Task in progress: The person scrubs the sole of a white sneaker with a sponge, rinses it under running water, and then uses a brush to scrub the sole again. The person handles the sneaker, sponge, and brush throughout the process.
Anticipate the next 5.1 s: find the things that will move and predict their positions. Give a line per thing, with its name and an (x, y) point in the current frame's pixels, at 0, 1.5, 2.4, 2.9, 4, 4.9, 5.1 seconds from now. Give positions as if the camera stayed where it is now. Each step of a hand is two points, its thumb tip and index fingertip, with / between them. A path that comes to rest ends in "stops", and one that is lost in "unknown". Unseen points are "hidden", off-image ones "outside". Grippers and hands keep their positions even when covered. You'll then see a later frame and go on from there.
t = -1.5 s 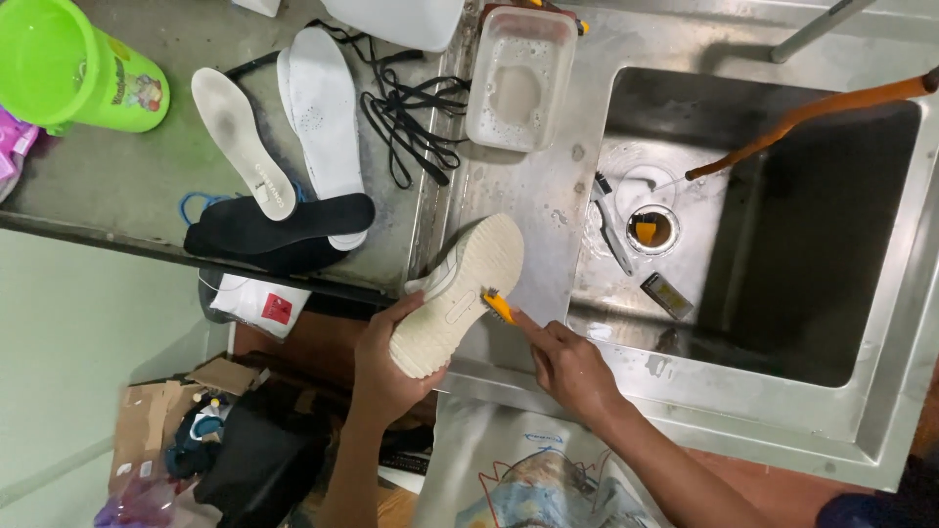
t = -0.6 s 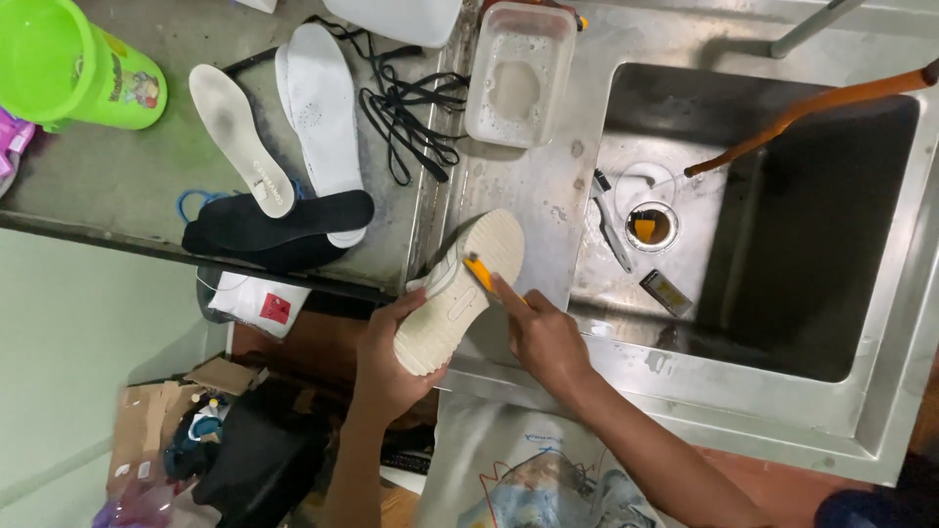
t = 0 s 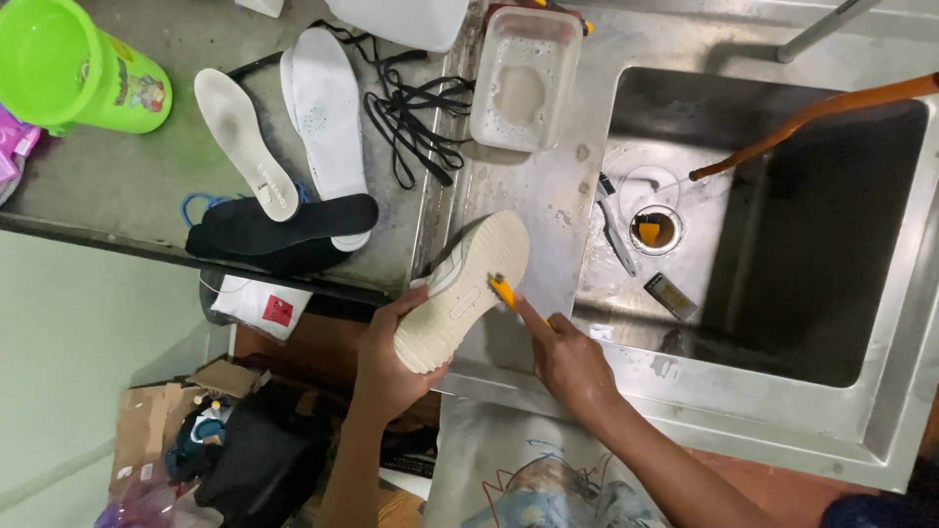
white sneaker: (462, 293) (500, 255) (509, 317) (506, 314) (502, 298) stops
orange-handled scrub brush: (511, 298) (566, 223) (562, 302) (559, 272) (544, 260) (524, 285) (523, 304)
left hand: (451, 357)/(420, 300) (530, 410)/(462, 359) (473, 288)/(510, 283) (465, 263)/(475, 283) (462, 234)/(480, 256) (459, 236)/(481, 259) (469, 239)/(488, 261)
right hand: (543, 340)/(519, 299) (490, 277)/(557, 205) (554, 307)/(558, 308) (542, 285)/(551, 272) (536, 268)/(533, 257) (512, 304)/(515, 290) (513, 324)/(514, 310)

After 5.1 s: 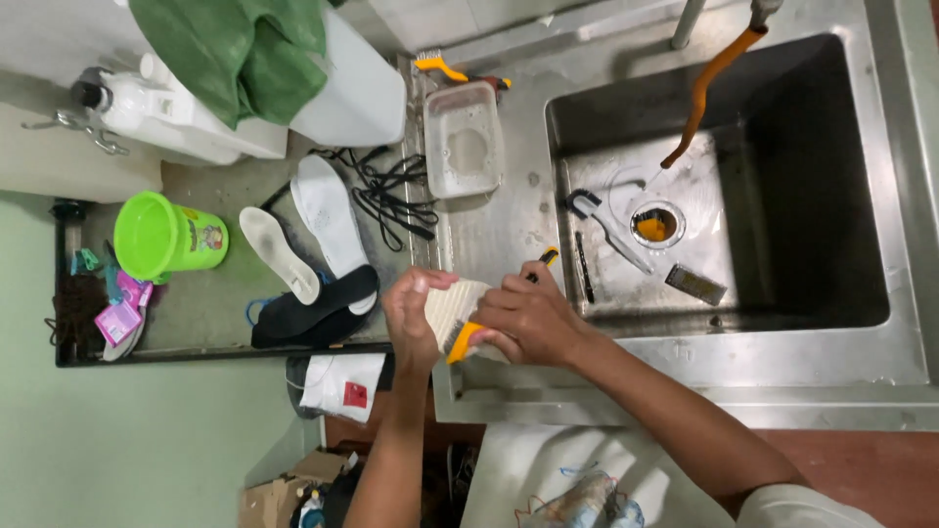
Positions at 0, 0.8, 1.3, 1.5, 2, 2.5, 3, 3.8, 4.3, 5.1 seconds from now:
white sneaker: (458, 312) (459, 314) (459, 315) (467, 323) stops
orange-handled scrub brush: (484, 318) (490, 316) (486, 313) (497, 282) (496, 280) (485, 281) (485, 289) (487, 285) (498, 263) (478, 304)
left hand: (418, 275)/(447, 290) (419, 271)/(452, 286) (420, 270)/(454, 286) (411, 273)/(449, 290) (403, 274)/(443, 293) (392, 273)/(442, 291) (388, 274)/(430, 285) (395, 282)/(428, 288) (395, 283)/(429, 288) (389, 278)/(445, 287)
right hand: (474, 335)/(483, 326) (482, 328)/(487, 320) (474, 328)/(482, 319) (490, 296)/(495, 288) (485, 293)/(493, 285) (475, 298)/(486, 288) (480, 307)/(484, 295) (481, 301)/(486, 292) (490, 276)/(500, 267) (467, 321)/(478, 310)

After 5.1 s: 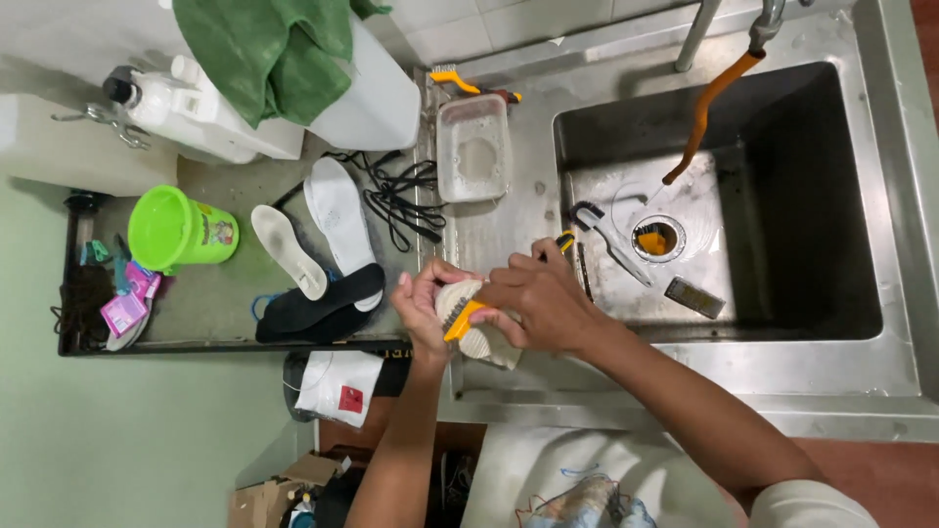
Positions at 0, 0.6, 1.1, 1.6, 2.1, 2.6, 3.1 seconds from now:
orange-handled scrub brush: (486, 301) (490, 282) (492, 298) (489, 287) (496, 265) (504, 260) (503, 258)
left hand: (399, 275)/(452, 286) (398, 277)/(453, 283) (398, 277)/(454, 286) (387, 276)/(437, 285) (386, 270)/(431, 281) (389, 268)/(434, 280) (383, 267)/(425, 282)
right hand: (475, 316)/(485, 307) (484, 299)/(497, 290) (480, 309)/(495, 303) (479, 302)/(489, 293) (487, 282)/(492, 273) (493, 266)/(500, 265) (492, 268)/(499, 265)

